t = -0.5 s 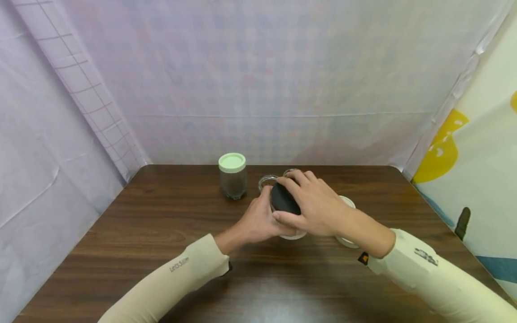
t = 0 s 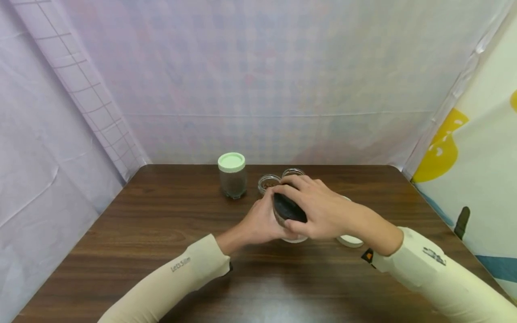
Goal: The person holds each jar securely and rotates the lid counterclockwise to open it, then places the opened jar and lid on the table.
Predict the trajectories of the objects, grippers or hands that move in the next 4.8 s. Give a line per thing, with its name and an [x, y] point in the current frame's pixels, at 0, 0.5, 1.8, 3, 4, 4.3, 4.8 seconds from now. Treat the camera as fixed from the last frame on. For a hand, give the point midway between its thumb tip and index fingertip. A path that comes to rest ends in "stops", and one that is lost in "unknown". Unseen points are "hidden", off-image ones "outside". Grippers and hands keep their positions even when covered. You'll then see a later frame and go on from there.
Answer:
right hand: [274, 204] [274, 200] [280, 207] [283, 193] [284, 209] [282, 206] [287, 193]

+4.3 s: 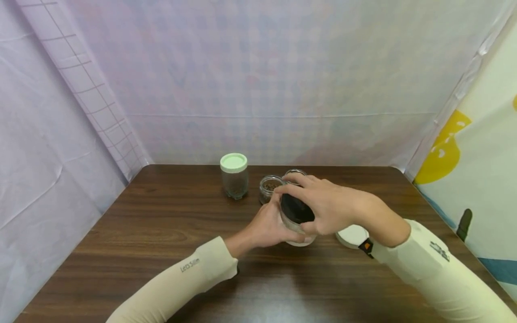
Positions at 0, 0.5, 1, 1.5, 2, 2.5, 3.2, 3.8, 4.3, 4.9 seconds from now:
right hand: [284, 206] [289, 194] [286, 202] [288, 209] [283, 203] [287, 196] [286, 205] [286, 207] [286, 191] [284, 201]

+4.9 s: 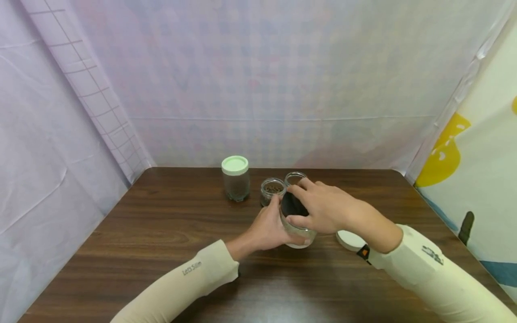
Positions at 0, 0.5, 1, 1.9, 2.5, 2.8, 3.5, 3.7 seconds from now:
wide clear jar of white flakes: [300, 231] [297, 230] [299, 230] [300, 233] [298, 233] [298, 233] [295, 224] [293, 220]
black lid: [296, 206] [295, 210] [297, 206] [298, 209] [297, 213] [297, 213] [303, 195] [311, 184]
right hand: [284, 203] [286, 209] [284, 186] [287, 208] [291, 214] [291, 213] [292, 196] [299, 183]

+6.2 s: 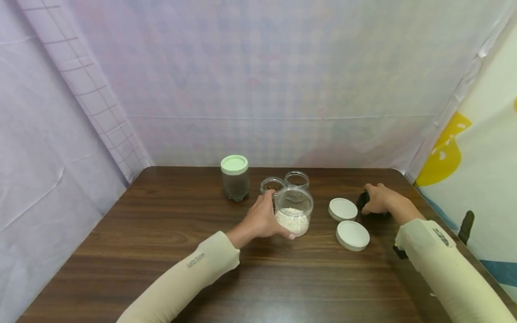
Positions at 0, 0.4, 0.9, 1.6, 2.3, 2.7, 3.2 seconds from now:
black lid: [366, 202] [365, 203] [371, 207] [379, 207] stops
tall clear jar with dark contents: [236, 186] [236, 186] [236, 186] [236, 186] [237, 185] [239, 184] [255, 167]
light green lid: [234, 164] [234, 164] [234, 164] [234, 164] [234, 164] [236, 163] [253, 146]
left hand: [282, 211] [272, 210] [260, 198] [227, 171] [235, 174] [238, 172] [254, 155]
right hand: [361, 199] [359, 200] [361, 196] [326, 175] [300, 184] [295, 184] [278, 160]

